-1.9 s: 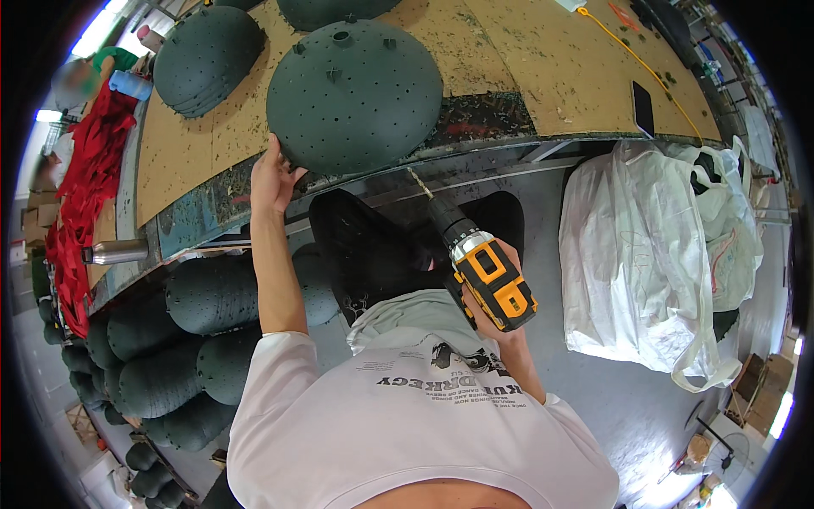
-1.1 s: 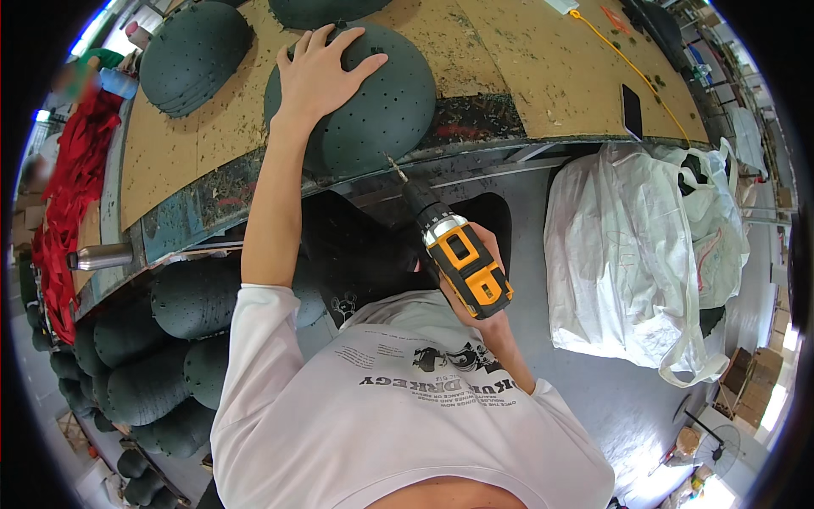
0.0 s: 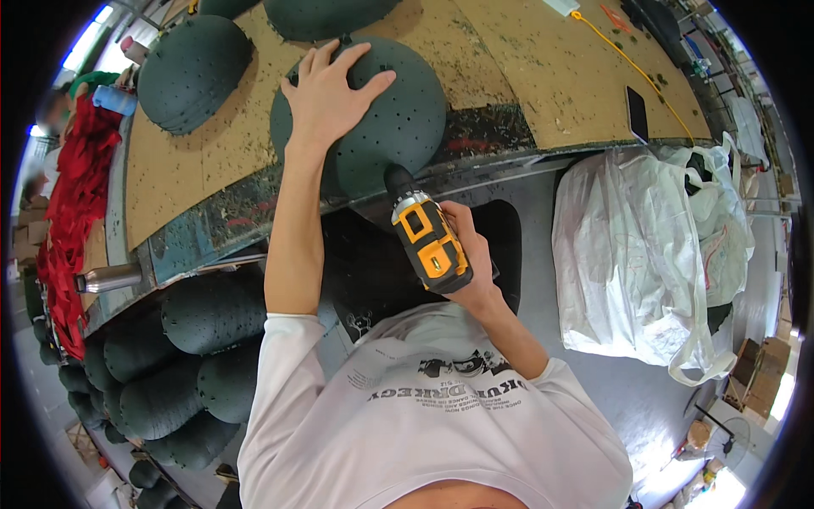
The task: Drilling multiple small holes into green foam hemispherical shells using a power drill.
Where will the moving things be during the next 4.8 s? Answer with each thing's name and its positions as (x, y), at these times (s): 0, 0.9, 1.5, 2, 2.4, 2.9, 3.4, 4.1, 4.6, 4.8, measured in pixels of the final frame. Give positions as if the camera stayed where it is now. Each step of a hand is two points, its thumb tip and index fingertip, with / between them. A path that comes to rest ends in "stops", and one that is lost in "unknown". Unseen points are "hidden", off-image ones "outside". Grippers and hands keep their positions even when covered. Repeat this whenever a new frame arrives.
green perforated hemispherical shell: (360, 115) (362, 115) (342, 97) (335, 97) (333, 97) (339, 101) (358, 111) (357, 134) (367, 134) (387, 136)
yellow and black cordless drill: (426, 235) (515, 270) (510, 280) (516, 275) (510, 275) (516, 280) (517, 289) (522, 293) (525, 302) (530, 334)
left hand: (391, 83)/(366, 48) (356, 214)/(372, 209) (328, 154)/(328, 131) (307, 150)/(313, 135) (305, 148)/(310, 133) (295, 165)/(300, 138) (304, 177)/(317, 150) (276, 194)/(298, 166) (318, 191)/(317, 159) (374, 200)/(356, 162)
right hand: (420, 259)/(445, 209) (496, 286)/(509, 260) (492, 295)/(505, 271) (493, 291)/(509, 265) (488, 292)/(503, 267) (492, 295)/(507, 270) (493, 298)/(514, 273) (497, 299)/(511, 278) (501, 311)/(523, 280) (503, 332)/(529, 298)

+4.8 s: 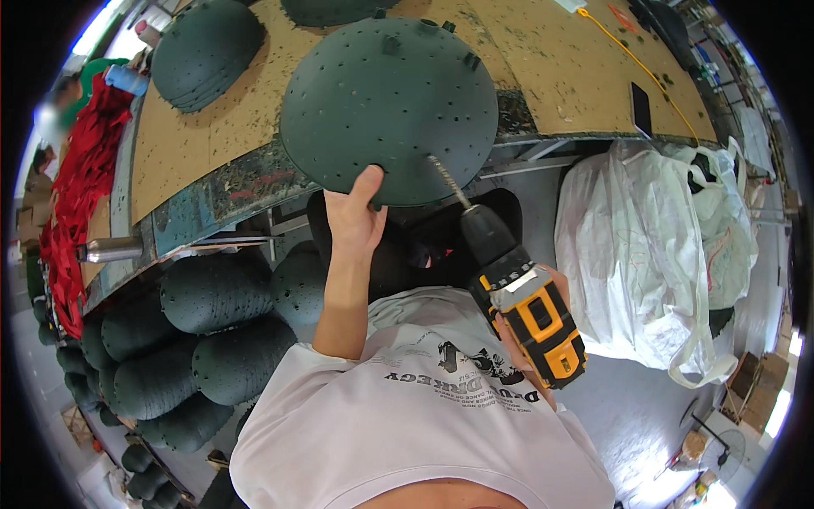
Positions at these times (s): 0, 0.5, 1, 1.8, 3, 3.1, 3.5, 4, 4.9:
green perforated hemispherical shell: (389, 112) (406, 111) (407, 114) (405, 112) (411, 101) (413, 95) (408, 94) (390, 97) (359, 101)
yellow and black cordless drill: (527, 310) (535, 343) (535, 341) (534, 290) (553, 282) (530, 284) (531, 281) (555, 276) (570, 299)
left hand: (372, 167)/(357, 132) (417, 175)/(394, 136) (427, 182)/(400, 140) (452, 194)/(433, 166) (456, 189)/(446, 169) (459, 193)/(452, 173) (454, 193)/(445, 170) (440, 180)/(420, 151) (361, 160)/(339, 129)
right hand: (498, 307)/(526, 273) (498, 337)/(539, 294) (503, 330)/(541, 291) (513, 299)/(545, 258) (516, 306)/(549, 257) (509, 304)/(541, 254) (510, 304)/(539, 254) (515, 294)/(529, 261) (536, 311)/(544, 288)

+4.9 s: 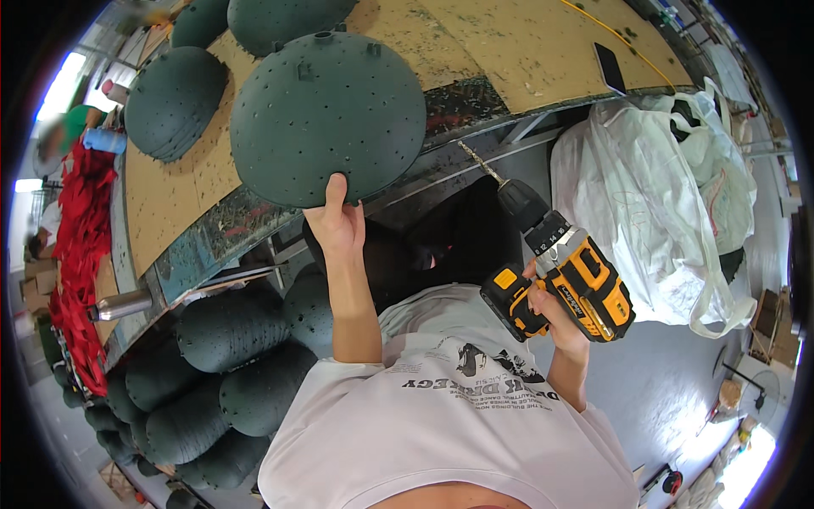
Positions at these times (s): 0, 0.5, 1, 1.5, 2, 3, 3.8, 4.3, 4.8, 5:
green perforated hemispherical shell: (328, 120) (324, 121) (320, 122) (317, 118) (302, 101) (363, 173) (432, 268) stops
yellow and black cordless drill: (568, 272) (549, 262) (548, 241) (541, 217) (506, 201) (501, 49) (500, 70) stops
left hand: (339, 176)/(313, 151) (324, 180)/(305, 158) (315, 180)/(297, 160) (263, 198)/(268, 166) (267, 181)/(232, 179) (253, 166)/(259, 169) (349, 223)/(346, 218) stops
right hand: (539, 290)/(543, 266) (523, 287)/(524, 256) (520, 262)/(522, 237) (508, 236)/(514, 211) (484, 214)/(484, 191) (474, 67)/(478, 53) (478, 170)/(429, 172) (469, 181)/(423, 175) (474, 181)/(426, 176) (478, 187)/(428, 173)

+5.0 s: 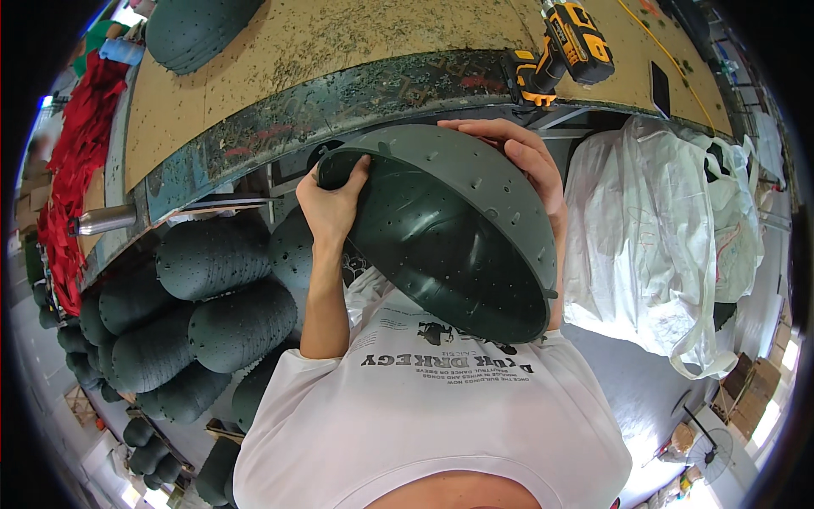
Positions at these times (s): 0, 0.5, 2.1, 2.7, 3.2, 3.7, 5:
green perforated hemispherical shell: (443, 230) (438, 228) (417, 210) (431, 130) (451, 143) (462, 145) (463, 138)
yellow and black cordless drill: (568, 48) (568, 48) (660, 105) (593, 302) (475, 242) (477, 231) (474, 223)
left hand: (365, 161)/(357, 160) (350, 166)/(346, 168) (325, 163)/(320, 166) (312, 120)/(300, 142) (307, 128)/(311, 139) (319, 127)/(320, 133) (323, 131)/(328, 145)
right hand: (519, 155)/(467, 127) (495, 148)/(453, 132) (635, 89)/(624, 68) (541, 314)/(547, 282) (440, 263)/(435, 242) (443, 260)/(436, 235) (443, 252)/(438, 241)

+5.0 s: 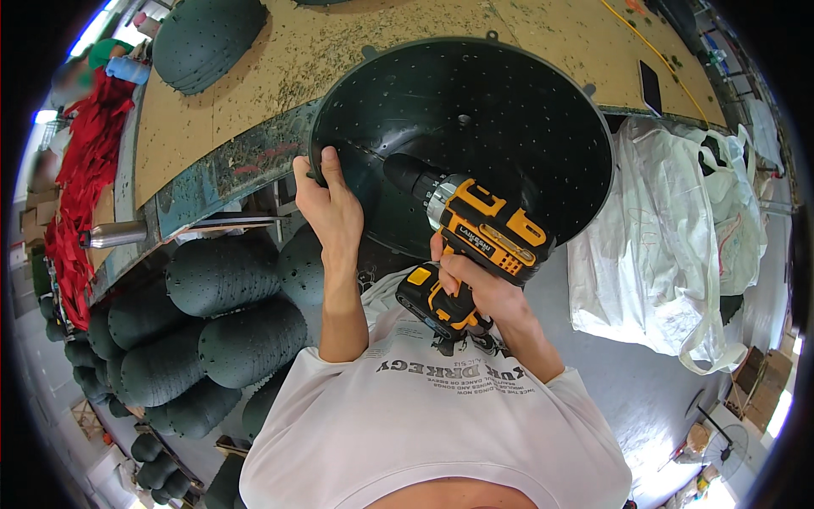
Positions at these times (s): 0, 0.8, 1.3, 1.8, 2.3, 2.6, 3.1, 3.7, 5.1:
green perforated hemispherical shell: (462, 149) (483, 147) (438, 133) (302, 24) (374, 81) (362, 96) (368, 80) (370, 75) (356, 86)
yellow and black cordless drill: (473, 227) (470, 215) (533, 251) (640, 265) (570, 219) (537, 208) (555, 222) (518, 228) (479, 226)
left hand: (330, 147)/(335, 161) (347, 144)/(351, 152) (302, 140)/(308, 159) (166, 102)/(147, 96) (344, 149)/(311, 132) (329, 189)/(324, 150) (320, 147)/(323, 122) (312, 132)/(320, 113) (294, 37)/(286, 27)
right hand: (447, 259)/(442, 248) (442, 248)/(436, 230) (504, 286)/(494, 248) (614, 301)/(620, 230) (549, 251)/(537, 212) (514, 236)/(508, 202) (527, 245)/(522, 206) (492, 252)/(491, 227) (463, 249)/(466, 217)

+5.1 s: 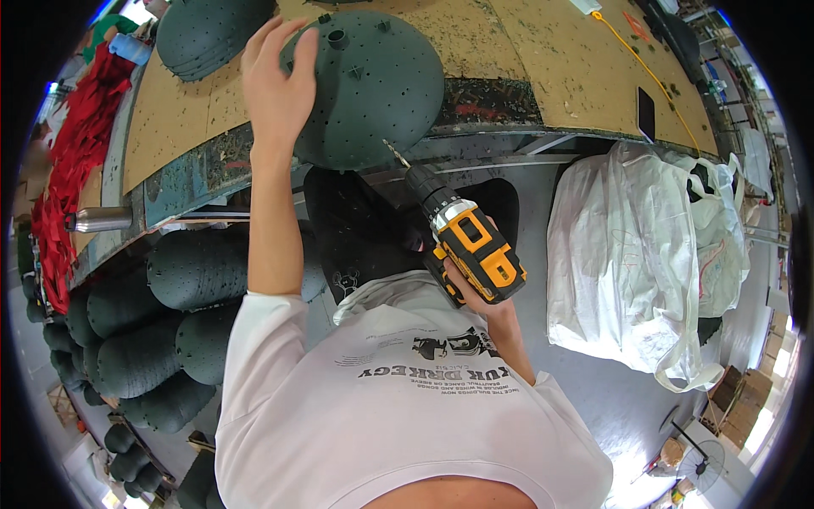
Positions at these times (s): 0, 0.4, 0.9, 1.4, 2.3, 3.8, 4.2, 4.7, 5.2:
green perforated hemispherical shell: (360, 90) (360, 89) (361, 89) (363, 90) (362, 91) (353, 57) (377, 67) (366, 75) (362, 79)
yellow and black cordless drill: (468, 241) (464, 240) (451, 252) (427, 254) (420, 235) (529, 258) (527, 252) (504, 241) (494, 237)
left hand: (305, 33)/(298, 23) (368, 25)/(358, 19) (363, 18)/(355, 21) (358, 19)/(358, 20) (347, 20)/(355, 24) (318, 125)/(319, 94) (308, 123)/(323, 99) (303, 128)/(307, 134) (270, 120)/(265, 125)
right hand: (450, 262)/(455, 231) (445, 259)/(453, 225) (431, 265)/(462, 219) (418, 266)/(447, 220) (406, 257)/(441, 207) (501, 276)/(505, 252) (498, 265)/(503, 240) (481, 255)/(484, 230) (473, 252)/(476, 236)

